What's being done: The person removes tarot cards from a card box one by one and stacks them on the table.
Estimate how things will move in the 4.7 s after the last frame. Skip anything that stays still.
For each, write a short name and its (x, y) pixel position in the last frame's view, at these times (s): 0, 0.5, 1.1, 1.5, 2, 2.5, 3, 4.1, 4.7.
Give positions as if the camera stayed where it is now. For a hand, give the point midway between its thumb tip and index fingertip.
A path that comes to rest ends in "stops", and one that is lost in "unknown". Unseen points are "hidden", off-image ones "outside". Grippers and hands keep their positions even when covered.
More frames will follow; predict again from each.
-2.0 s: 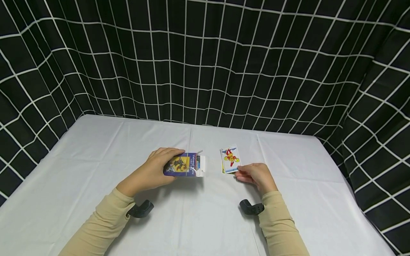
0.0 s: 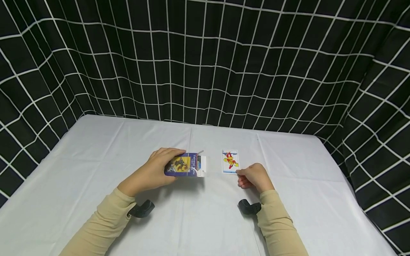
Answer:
right hand: (244, 170) (244, 170) (243, 171) (243, 171) (244, 166) (235, 155) (225, 157) (218, 159) (215, 160)

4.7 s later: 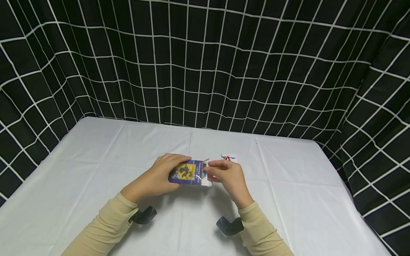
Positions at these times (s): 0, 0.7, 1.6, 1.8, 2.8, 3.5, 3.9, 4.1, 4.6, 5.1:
purple tarot card box: (187, 172) (186, 171) (184, 169) (183, 168) (181, 166) stops
tarot card with blue-robed figure: (204, 173) (207, 173) (210, 171) (212, 170) (216, 170) (221, 166) (223, 162) (225, 160) (229, 157) (231, 158)
left hand: (196, 167) (195, 166) (193, 164) (192, 164) (191, 162) stops
right hand: (215, 163) (218, 161) (227, 158) (229, 157) (238, 158) (244, 156) (246, 155) (248, 155) (250, 157) (246, 163)

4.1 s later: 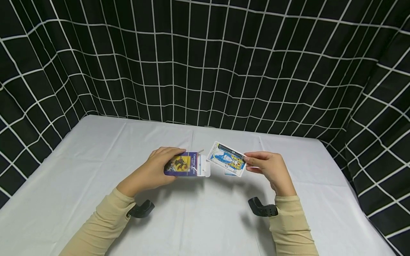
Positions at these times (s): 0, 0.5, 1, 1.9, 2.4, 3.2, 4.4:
right hand: (251, 154) (253, 156) (249, 162) (244, 166) (243, 170) stops

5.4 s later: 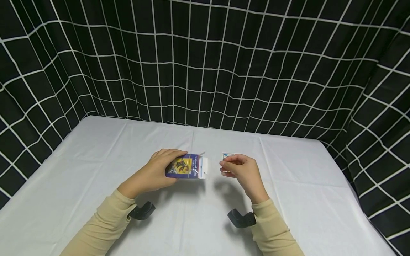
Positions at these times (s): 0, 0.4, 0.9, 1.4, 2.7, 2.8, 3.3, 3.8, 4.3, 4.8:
tarot card with orange figure and swords: hidden hidden (205, 170) (206, 171) (209, 170) (209, 170) (210, 170) (211, 170) (213, 169) (214, 168)
right hand: (229, 159) (224, 160) (221, 161) (218, 161) (222, 159) (222, 159) (224, 158) (227, 158) (231, 158) (234, 158)

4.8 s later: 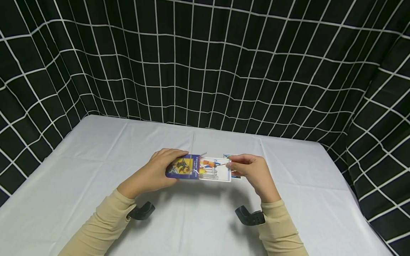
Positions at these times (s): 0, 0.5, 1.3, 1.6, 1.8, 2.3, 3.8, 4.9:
tarot card with orange figure and swords: (215, 169) (216, 169) (217, 170) (219, 171) (219, 172) (220, 174) (233, 158) (232, 162)
right hand: (235, 159) (238, 158) (241, 161) (242, 163) (243, 164) (244, 168) (252, 166) (245, 168)

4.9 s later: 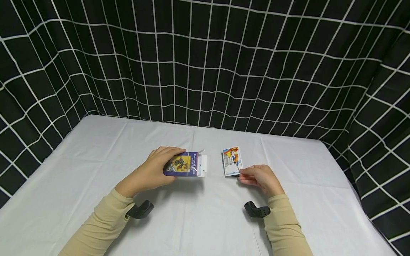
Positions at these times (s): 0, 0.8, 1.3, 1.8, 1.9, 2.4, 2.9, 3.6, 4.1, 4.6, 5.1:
right hand: (246, 167) (246, 170) (246, 173) (246, 172) (246, 171) (247, 172) (249, 168) (238, 155) (241, 154) (239, 151) (231, 157)

